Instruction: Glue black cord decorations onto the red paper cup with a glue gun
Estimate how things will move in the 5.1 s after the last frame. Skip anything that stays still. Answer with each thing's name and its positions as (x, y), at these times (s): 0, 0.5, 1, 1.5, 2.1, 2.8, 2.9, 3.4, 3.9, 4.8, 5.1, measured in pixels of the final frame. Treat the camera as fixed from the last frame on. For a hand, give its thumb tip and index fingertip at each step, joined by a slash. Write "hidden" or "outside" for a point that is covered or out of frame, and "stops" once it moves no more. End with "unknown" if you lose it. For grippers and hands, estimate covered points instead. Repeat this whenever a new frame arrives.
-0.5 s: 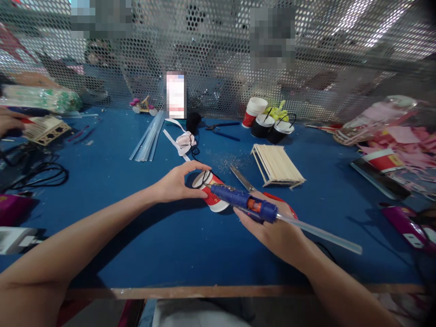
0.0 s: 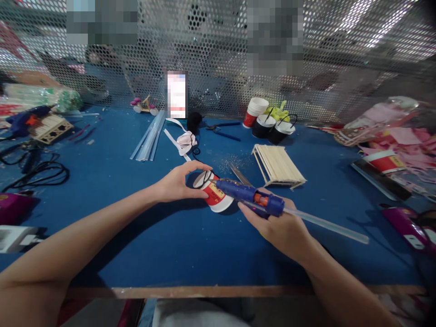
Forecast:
red and white paper cup: (214, 193) (215, 193) (213, 193) (214, 191) (213, 187) (214, 203) (216, 205) (218, 212) (216, 209) (222, 218) (223, 218)
blue hot glue gun: (254, 198) (256, 192) (249, 203) (255, 193) (296, 147) (290, 174) stops
black cord: (205, 178) (207, 179) (204, 178) (205, 178) (205, 175) (210, 192) (212, 195) (216, 201) (223, 185) (220, 193) (219, 196)
left hand: (208, 196)/(212, 170) (207, 196)/(212, 171) (208, 193)/(210, 170) (207, 194)/(211, 170) (206, 191)/(209, 165) (209, 211)/(215, 180) (210, 215)/(218, 177) (211, 222)/(226, 182) (211, 211)/(213, 178) (214, 225)/(220, 185) (213, 226)/(222, 187)
right hand: (246, 202)/(240, 206) (247, 195)/(241, 200) (241, 206)/(239, 209) (245, 200)/(242, 199) (282, 155)/(283, 162) (244, 168)/(242, 174) (228, 173)/(225, 186) (217, 185)/(217, 184) (238, 172)/(240, 174) (226, 176)/(228, 180) (220, 180)/(224, 184)

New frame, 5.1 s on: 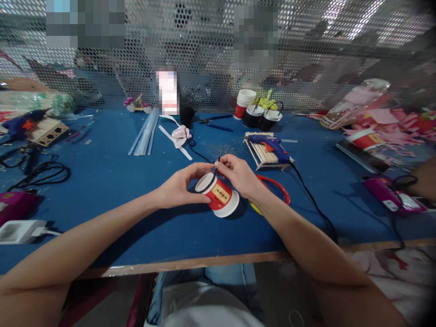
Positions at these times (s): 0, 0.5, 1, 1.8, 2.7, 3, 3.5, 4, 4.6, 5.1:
left hand: (210, 201)/(216, 168) (209, 199)/(217, 168) (212, 200)/(215, 166) (212, 198)/(212, 169) (207, 187)/(210, 170) (207, 178)/(209, 168) (212, 192)/(211, 170) (212, 202)/(212, 164) (212, 203)/(215, 174) (208, 197)/(214, 173)
right hand: (214, 163)/(218, 167) (214, 165)/(218, 169) (216, 165)/(220, 169) (214, 165)/(217, 169) (213, 165)/(217, 169) (213, 165)/(217, 170) (213, 165)/(217, 169) (212, 159)/(216, 163) (238, 147)/(241, 153) (272, 151)/(275, 147)

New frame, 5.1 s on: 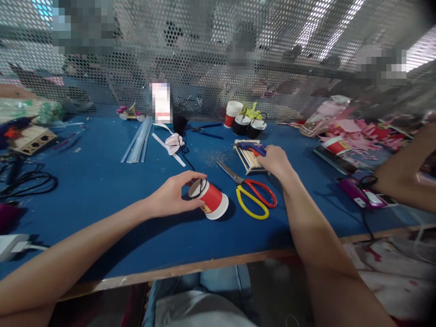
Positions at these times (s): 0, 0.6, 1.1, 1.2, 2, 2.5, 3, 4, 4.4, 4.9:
red and white paper cup: (211, 198) (203, 184) stops
blue hot glue gun: (256, 149) (244, 156) (228, 179) (226, 180) (227, 181) (230, 182) (232, 178) (234, 178) (234, 180) (229, 187)
black cord: (204, 186) (194, 173) (191, 172) stops
left hand: (202, 201)/(207, 179) (198, 185)/(196, 169) (197, 183)/(195, 169) (197, 183)/(195, 168) (198, 184)/(195, 168) (197, 187)/(197, 167) stops
right hand: (259, 157)/(262, 153) (235, 173)/(231, 172) (227, 187)/(221, 189) (225, 187)/(222, 188) (225, 189)/(225, 187) (226, 189)/(225, 189) (229, 187)/(225, 187) (229, 186)/(227, 187) (230, 187)/(228, 187) (228, 192)/(228, 193)

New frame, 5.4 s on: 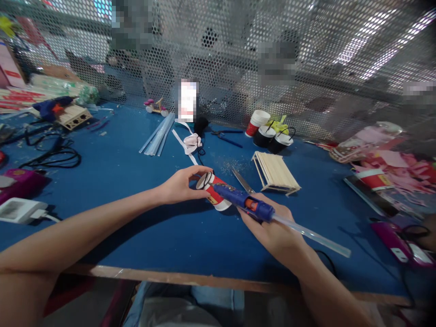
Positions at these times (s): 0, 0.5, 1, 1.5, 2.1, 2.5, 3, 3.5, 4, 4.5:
red and white paper cup: (214, 193) (215, 192) (215, 193) (218, 193) (217, 190) (217, 191) (221, 198) (228, 210) (221, 210) (222, 215)
blue hot glue gun: (247, 203) (244, 206) (249, 201) (253, 190) (283, 165) (276, 158) (286, 172) stops
black cord: (206, 180) (206, 180) (206, 181) (208, 182) (208, 180) (210, 180) (214, 187) (225, 202) (227, 187) (227, 189)
left hand: (210, 195)/(214, 173) (210, 195)/(214, 173) (209, 196)/(215, 173) (209, 197)/(216, 174) (210, 195)/(215, 172) (208, 195)/(216, 170) (211, 204)/(220, 177) (216, 216)/(237, 192) (214, 210)/(219, 184) (216, 216)/(222, 189)
right hand: (242, 210)/(242, 210) (241, 208)/(243, 213) (243, 206)/(242, 206) (245, 197)/(241, 197) (265, 172)/(268, 180) (273, 160)/(282, 167) (249, 164)/(241, 174) (226, 180)/(221, 181) (243, 174)/(241, 180) (241, 171)/(241, 180)

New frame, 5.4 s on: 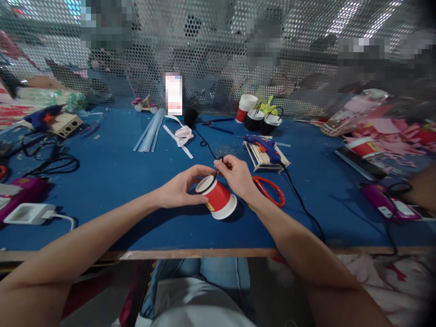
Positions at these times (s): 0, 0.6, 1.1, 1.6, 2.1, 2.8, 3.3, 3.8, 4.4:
red and white paper cup: (217, 196) (217, 196) (217, 195) (213, 188) (212, 184) (211, 184) (209, 182) (215, 190) (215, 190)
black cord: (215, 178) (212, 181) (212, 181) (207, 178) (207, 170) (206, 171) (204, 173) (211, 179) (210, 181)
left hand: (209, 201)/(216, 174) (208, 198)/(217, 174) (208, 199)/(218, 173) (205, 193)/(214, 169) (202, 180)/(199, 173) (197, 174)/(199, 172) (203, 184)/(205, 164) (204, 197)/(217, 167) (205, 194)/(212, 172)
right hand: (214, 160)/(221, 170) (211, 165)/(220, 173) (208, 166)/(216, 175) (211, 177)/(206, 171) (207, 180)/(206, 165) (204, 182)/(207, 164) (204, 188)/(202, 166) (223, 161)/(210, 158) (235, 148)/(235, 157)

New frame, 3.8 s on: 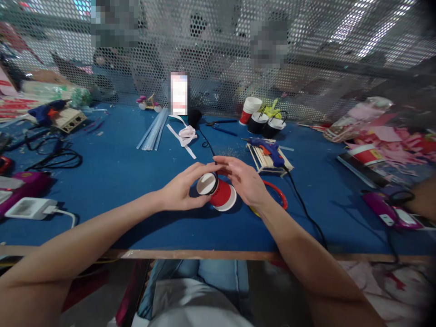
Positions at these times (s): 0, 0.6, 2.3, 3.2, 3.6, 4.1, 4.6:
red and white paper cup: (219, 192) (219, 191) (216, 187) (212, 179) stops
blue hot glue gun: (271, 150) (271, 150) hidden (251, 170) (246, 176) (244, 177) (244, 181)
black cord: (215, 180) (214, 182) (206, 171) (203, 167) stops
left hand: (208, 198)/(222, 169) (209, 195)/(216, 173) (206, 182)/(210, 170) (204, 177)/(206, 165) stops
right hand: (228, 163)/(214, 159) (240, 150)/(239, 159) unknown

